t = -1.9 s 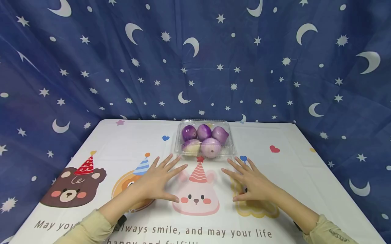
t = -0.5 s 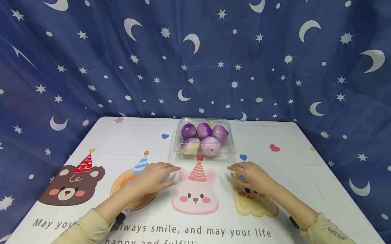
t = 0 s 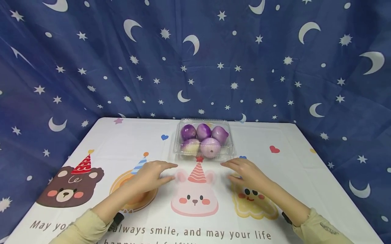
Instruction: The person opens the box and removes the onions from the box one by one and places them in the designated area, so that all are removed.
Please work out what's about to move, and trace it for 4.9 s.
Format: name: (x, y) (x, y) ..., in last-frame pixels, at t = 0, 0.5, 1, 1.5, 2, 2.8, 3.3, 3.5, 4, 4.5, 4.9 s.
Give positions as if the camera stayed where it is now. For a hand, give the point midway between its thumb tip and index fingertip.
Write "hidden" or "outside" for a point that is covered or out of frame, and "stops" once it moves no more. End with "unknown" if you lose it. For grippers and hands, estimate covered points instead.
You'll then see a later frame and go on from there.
left hand: (176, 171) (170, 160) (166, 143) (165, 140) (171, 145) (173, 149) stops
right hand: (223, 171) (213, 165) (202, 160) (190, 152) (179, 148) (175, 152) (176, 153) (176, 150) (177, 149) (178, 150) (182, 149)

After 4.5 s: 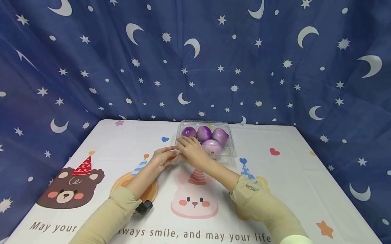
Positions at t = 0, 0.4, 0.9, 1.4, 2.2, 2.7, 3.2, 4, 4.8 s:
left hand: (175, 150) (175, 150) (175, 150) (175, 150) (176, 151) (182, 155) (200, 158) (215, 156) (221, 155)
right hand: (178, 151) (183, 151) (195, 150) (215, 150) (232, 156) (231, 156) (233, 155) (233, 155) (231, 152)

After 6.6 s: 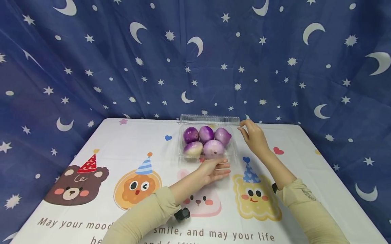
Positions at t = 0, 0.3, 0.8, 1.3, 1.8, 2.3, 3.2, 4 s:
left hand: (225, 160) (221, 160) (202, 149) (189, 142) (189, 139) (188, 142) (189, 144) (191, 155)
right hand: (238, 127) (238, 126) (238, 126) (239, 124) (240, 118) (239, 113) (234, 120) (235, 123)

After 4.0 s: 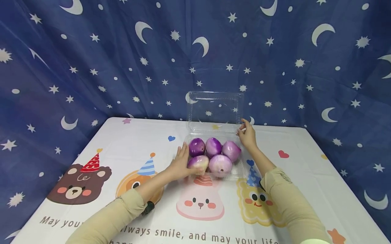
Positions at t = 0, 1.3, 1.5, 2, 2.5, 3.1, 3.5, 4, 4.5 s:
light purple onion: (231, 151) (231, 151) (231, 151) (231, 151) (231, 151) (231, 151) (231, 151) (231, 151) (236, 158)
right hand: (240, 125) (236, 133) (236, 133) (235, 133) (230, 145) (227, 161) (232, 158) (233, 150) (233, 153)

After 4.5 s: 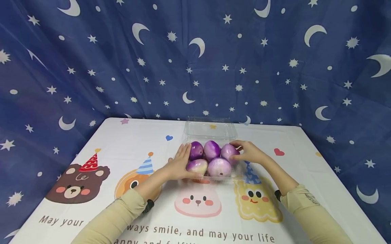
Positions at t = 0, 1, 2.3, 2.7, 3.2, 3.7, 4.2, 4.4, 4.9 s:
light purple onion: (230, 153) (231, 148) (248, 139) (249, 138) (250, 140) (248, 141) stops
right hand: (230, 151) (231, 143) (246, 133) (248, 134) (249, 138) (248, 138) stops

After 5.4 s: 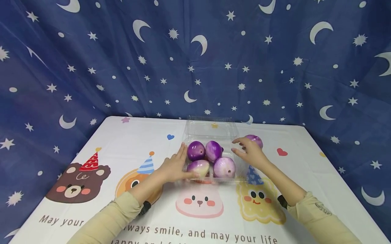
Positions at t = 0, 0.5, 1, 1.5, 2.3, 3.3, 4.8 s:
purple and white onion: (224, 168) (224, 168) (224, 168) (223, 167) (226, 165) (235, 156) (250, 146)
right hand: (232, 146) (224, 156) (221, 159) (219, 162) (222, 162) (234, 153) (249, 147)

